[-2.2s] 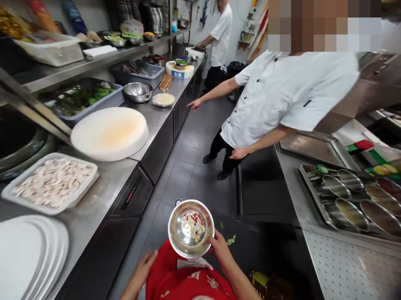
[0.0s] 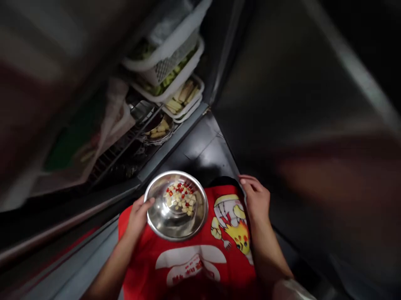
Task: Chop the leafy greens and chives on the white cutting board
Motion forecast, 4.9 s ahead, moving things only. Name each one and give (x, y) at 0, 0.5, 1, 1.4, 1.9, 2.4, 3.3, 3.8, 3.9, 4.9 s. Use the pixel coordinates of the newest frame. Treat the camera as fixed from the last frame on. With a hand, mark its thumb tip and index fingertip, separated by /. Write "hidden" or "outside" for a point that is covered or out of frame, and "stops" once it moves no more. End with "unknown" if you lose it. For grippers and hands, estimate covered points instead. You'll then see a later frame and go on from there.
steel bowl with chopped garlic and chili: (124, 279) (164, 217) (174, 206) (182, 190) (183, 188) (187, 181) stops
right hand: (238, 186)/(235, 187) (165, 186)/(166, 186) (146, 173)/(143, 172) (132, 157)/(118, 151) (135, 152)/(124, 149) (152, 130)/(154, 138) (140, 156)/(138, 147) (132, 154)/(131, 144) (135, 155)/(132, 143) unknown

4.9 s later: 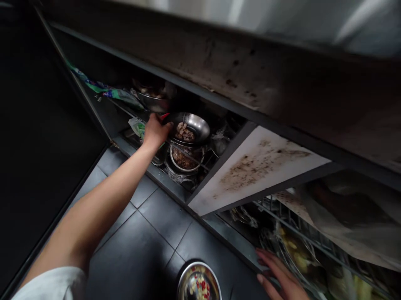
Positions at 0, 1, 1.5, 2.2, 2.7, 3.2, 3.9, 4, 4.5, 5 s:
steel bowl of cooked meat pieces: (186, 156) (186, 156) (188, 158) (159, 181) (167, 270) (183, 286) outside outside outside outside
clear plastic wrap: (186, 155) (186, 155) (188, 157) (159, 179) (165, 262) (183, 282) outside outside outside outside

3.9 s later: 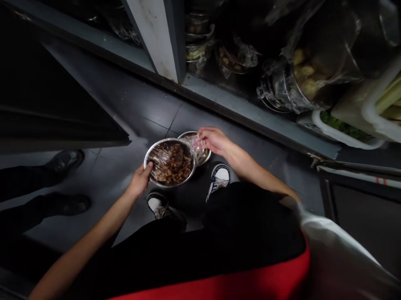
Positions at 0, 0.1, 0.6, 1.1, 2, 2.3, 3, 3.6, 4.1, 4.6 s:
steel bowl of cooked meat pieces: (170, 163) (170, 162) (162, 155) (159, 158) (173, 158) (169, 159) (164, 160) (158, 163) (142, 166) (129, 159)
clear plastic wrap: (183, 153) (175, 154) (161, 149) (159, 154) (172, 152) (169, 155) (165, 155) (157, 158) (134, 162) (117, 159)
left hand: (154, 162)/(156, 163) (155, 161)/(157, 162) (146, 158)/(149, 159) (144, 162)/(148, 159) (161, 161)/(162, 163) (157, 162)/(158, 163) (151, 162)/(153, 163) (147, 164)/(149, 165) (107, 162)/(129, 162) (91, 163)/(118, 156)
right hand: (196, 140)/(196, 138) (187, 146)/(185, 145) (181, 148)/(170, 153) (183, 165)/(172, 149) (189, 158)/(187, 153) (197, 152)/(192, 146) (186, 150)/(184, 147) (197, 147)/(194, 146) (156, 146)/(150, 140) (155, 150)/(146, 144)

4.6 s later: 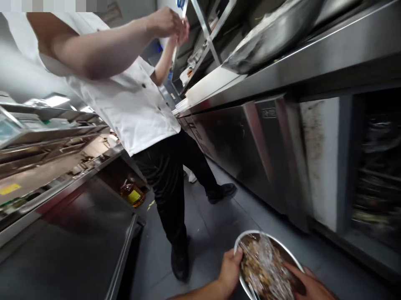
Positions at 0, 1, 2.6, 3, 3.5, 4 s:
steel bowl of cooked meat pieces: (269, 268) outside (297, 275) (329, 269) (366, 268) outside
clear plastic wrap: (268, 260) (291, 291) (298, 272) (329, 268) (366, 268) outside
left hand: (241, 246)/(251, 255) (266, 277)/(268, 285) (273, 258)/(274, 261) (293, 239)/(293, 244) (310, 238)/(316, 244) (286, 232)/(288, 234)
right hand: (291, 286)/(278, 267) outside unknown

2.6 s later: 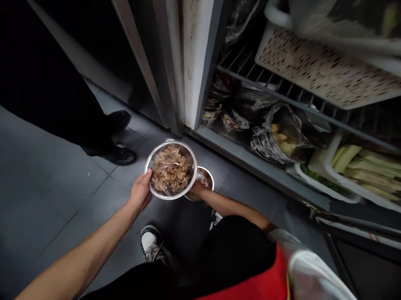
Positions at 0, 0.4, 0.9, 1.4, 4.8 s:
steel bowl of cooked meat pieces: (171, 170) (187, 158) (202, 148) (237, 132) hidden
clear plastic wrap: (172, 168) (187, 157) (202, 148) (238, 134) hidden
left hand: (155, 169)/(158, 169) (169, 149)/(170, 152) (180, 143)/(183, 145) (166, 145)/(168, 146) unknown

